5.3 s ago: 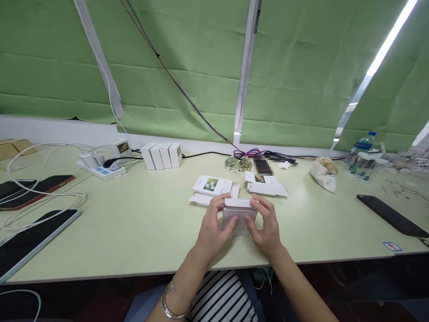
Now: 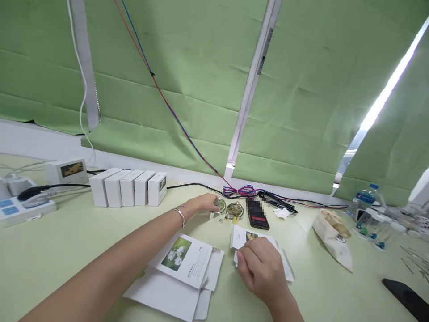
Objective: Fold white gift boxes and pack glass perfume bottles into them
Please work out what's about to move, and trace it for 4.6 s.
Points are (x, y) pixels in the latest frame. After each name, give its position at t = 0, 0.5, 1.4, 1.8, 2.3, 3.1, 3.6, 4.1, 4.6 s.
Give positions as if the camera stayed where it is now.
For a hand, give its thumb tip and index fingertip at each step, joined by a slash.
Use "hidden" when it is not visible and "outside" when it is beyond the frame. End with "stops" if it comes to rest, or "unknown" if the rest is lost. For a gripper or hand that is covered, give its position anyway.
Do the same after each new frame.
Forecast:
white gift box with green flower picture: (182, 259) (183, 261) (194, 211) outside (168, 286) (163, 283) (160, 287) (157, 291) (158, 291)
plain white cardboard insert: (171, 293) (171, 293) (152, 256) (162, 238) (158, 236) stops
left hand: (218, 208)/(217, 205) (175, 246)/(181, 221) (153, 259)/(158, 229) (150, 257)/(161, 232) (160, 284)/(175, 264) outside/(173, 252) stops
right hand: (242, 251)/(239, 262) (179, 302)/(192, 262) (192, 235)/(203, 212) outside/(165, 292) (170, 316)/(180, 265) (196, 264)/(194, 251) (186, 315)/(192, 256) (173, 318)/(182, 267) (180, 308)/(186, 266)

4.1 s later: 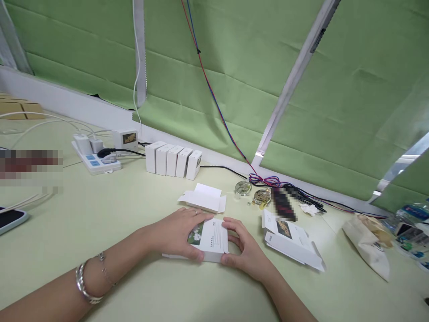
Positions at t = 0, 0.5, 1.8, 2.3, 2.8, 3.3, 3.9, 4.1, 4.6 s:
white gift box with green flower picture: (203, 240) (203, 240) (203, 240) (205, 251) (238, 225) (240, 215) stops
plain white cardboard insert: (203, 199) (203, 199) (203, 199) (203, 199) (206, 199) (200, 206) (199, 231) (190, 249) (187, 256)
left hand: (201, 260)/(213, 217) (200, 260)/(213, 217) (204, 267)/(216, 221) (195, 198)/(196, 189) (193, 213)/(197, 203) (197, 221)/(189, 215) (200, 226)/(184, 229) (201, 223)/(186, 235) (195, 206)/(190, 219)
right hand: (221, 261)/(221, 227) (223, 256)/(224, 228) (221, 263)/(219, 239) (220, 274)/(223, 244) (231, 241)/(242, 213) (238, 233)/(254, 210) (217, 261)/(208, 239) (213, 269)/(205, 254) (199, 295)/(204, 245)

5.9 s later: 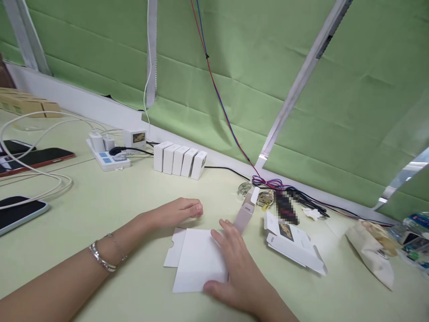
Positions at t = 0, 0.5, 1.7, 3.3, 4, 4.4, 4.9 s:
white gift box with green flower picture: (245, 213) (245, 213) (245, 213) (245, 213) (244, 215) (237, 224) (219, 247)
plain white cardboard insert: (198, 259) (201, 256) (199, 252) (210, 226) (207, 211) (203, 201) (198, 192)
left hand: (203, 206)/(199, 219) (205, 215)/(201, 224) (179, 281)/(208, 237) (189, 252)/(219, 227) (217, 239)/(222, 216) (215, 228)/(216, 209) (219, 232)/(226, 218)
right hand: (207, 291)/(211, 237) (210, 295)/(214, 235) (213, 287)/(217, 234) (215, 254)/(225, 229) (239, 225)/(268, 204) (226, 242)/(245, 206) (214, 275)/(227, 215)

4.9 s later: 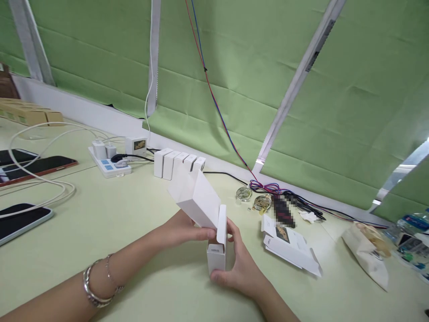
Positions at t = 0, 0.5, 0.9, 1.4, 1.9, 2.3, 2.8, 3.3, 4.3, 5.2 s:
white gift box with green flower picture: (217, 250) (217, 254) (217, 256) (215, 255) (216, 246) (217, 246) (222, 241) (198, 197) (191, 197) (191, 197)
plain white cardboard insert: (197, 197) (205, 211) (204, 216) (208, 220) (212, 243) hidden hidden hidden hidden hidden
glass perfume bottle: (243, 194) (243, 194) (243, 194) (243, 194) (243, 194) (243, 194) (243, 194) (243, 194) (242, 195) (213, 234)
left hand: (217, 233)/(224, 221) (219, 254)/(231, 233) (213, 267)/(232, 239) (207, 242)/(199, 177) (215, 264)/(219, 224) (212, 270)/(224, 240) (220, 271)/(230, 226) (205, 213)/(190, 179) (207, 260)/(209, 265) (214, 240)/(222, 228)
right hand: (213, 276)/(225, 219) (215, 278)/(225, 219) (213, 279)/(224, 220) (210, 283)/(223, 221) (212, 283)/(222, 221) (211, 283)/(222, 221) (210, 275)/(222, 219) (218, 260)/(215, 235) (248, 188)/(249, 179) (221, 247)/(218, 233)

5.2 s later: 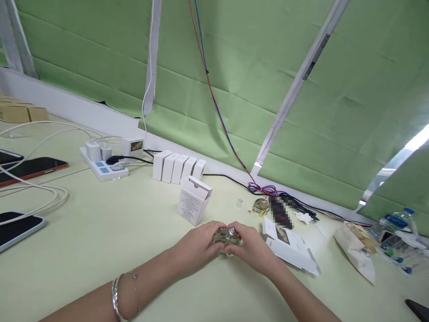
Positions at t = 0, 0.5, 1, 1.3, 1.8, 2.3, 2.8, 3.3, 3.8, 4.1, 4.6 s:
glass perfume bottle: (226, 240) (224, 243) (223, 248) (217, 256) (212, 258) (224, 251) (236, 248) stops
small silver spray nozzle: (249, 211) (249, 213) (250, 235) (248, 239) (241, 242) (239, 242) (239, 239) (235, 243) stops
left hand: (221, 244)/(228, 231) (222, 246)/(225, 239) (223, 249)/(226, 241) (226, 261)/(229, 248) (227, 264)/(230, 250) (227, 260)/(231, 247) stops
right hand: (228, 252)/(224, 237) (245, 213)/(246, 209) (249, 234)/(245, 238) (249, 239)/(246, 245) (241, 244)/(240, 248) (242, 245)/(234, 241) (239, 242)/(237, 247) (246, 243)/(236, 240) (244, 244)/(241, 244) (243, 245)/(241, 246) (244, 245)/(242, 248)

